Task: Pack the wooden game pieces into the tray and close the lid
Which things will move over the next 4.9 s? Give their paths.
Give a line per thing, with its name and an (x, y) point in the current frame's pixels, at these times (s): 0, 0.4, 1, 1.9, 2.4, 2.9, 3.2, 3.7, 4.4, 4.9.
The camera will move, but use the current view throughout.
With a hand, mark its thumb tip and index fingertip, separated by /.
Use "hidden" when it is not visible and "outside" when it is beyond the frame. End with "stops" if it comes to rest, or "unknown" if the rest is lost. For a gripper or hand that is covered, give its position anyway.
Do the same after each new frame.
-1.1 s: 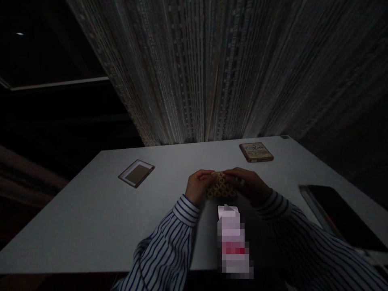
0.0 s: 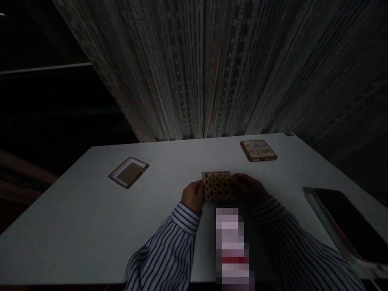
left hand: (204, 184)/(206, 182) (204, 186)/(207, 182) (204, 188)/(206, 183) (204, 187)/(205, 183) (204, 187)/(205, 183) (204, 187)/(205, 183) (204, 187)/(205, 183) (205, 196)/(203, 189) (204, 202)/(204, 191) (202, 201)/(202, 190)
right hand: (233, 182)/(232, 177) (233, 182)/(232, 177) (230, 176)/(228, 171) (230, 176)/(227, 173) (230, 176)/(227, 174) (232, 179)/(229, 175) (233, 181)/(229, 176) (238, 191)/(233, 185) (235, 193)/(226, 187) (235, 192)/(228, 186)

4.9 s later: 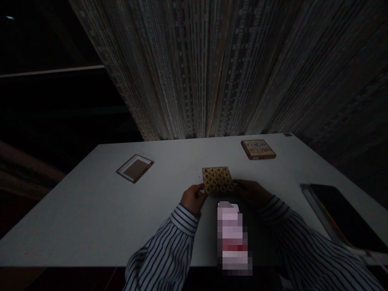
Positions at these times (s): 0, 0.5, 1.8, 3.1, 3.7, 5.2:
tray of wooden game pieces: (218, 180) (213, 183) hidden (222, 191) stops
printed Chinese chess box lid: (135, 168) (135, 168) (136, 165) (209, 168) (210, 164) (211, 171)
left hand: (205, 195)/(205, 186) (176, 194)/(177, 187) (127, 175)/(124, 172) (186, 164)/(188, 160) (184, 165)/(185, 158) (193, 170)/(189, 159)
right hand: (236, 187)/(229, 182) (218, 174)/(215, 176) (154, 161)/(155, 163) (231, 170)/(228, 167) (234, 172)/(230, 164) (230, 176)/(228, 168)

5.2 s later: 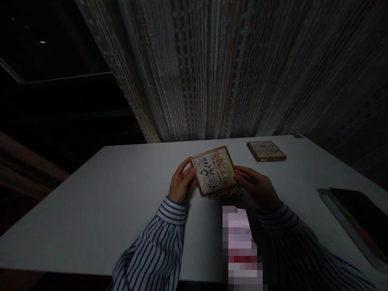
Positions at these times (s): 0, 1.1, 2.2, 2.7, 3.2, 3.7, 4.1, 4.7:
printed Chinese chess box lid: (214, 171) (217, 163) (221, 159) (221, 157) (225, 170) (224, 175) stops
left hand: (195, 169)/(191, 158) (197, 170)/(194, 163) (211, 180)/(204, 160) (210, 171)/(205, 156) (213, 185)/(209, 170) (213, 189)/(210, 176) (213, 191)/(209, 177) (213, 193)/(210, 179)
right hand: (235, 177)/(233, 168) (233, 178)/(235, 162) (240, 170)/(238, 164) (238, 171)/(237, 158) (241, 184)/(238, 172) (240, 188)/(237, 177) stops

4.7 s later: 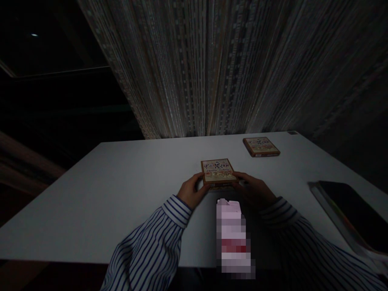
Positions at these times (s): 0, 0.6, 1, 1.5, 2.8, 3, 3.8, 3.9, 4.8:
left hand: (209, 186)/(206, 173) (208, 188)/(207, 176) (209, 190)/(208, 179) (208, 189)/(209, 178) (217, 177)/(214, 166) (215, 177)/(212, 166) (205, 173)/(204, 168) (205, 173)/(204, 168) (210, 175)/(203, 167)
right hand: (234, 184)/(231, 174) (234, 186)/(230, 176) (234, 188)/(230, 180) (231, 187)/(225, 179) (225, 176)/(221, 168) (224, 174)/(220, 167) (230, 175)/(229, 173) stops

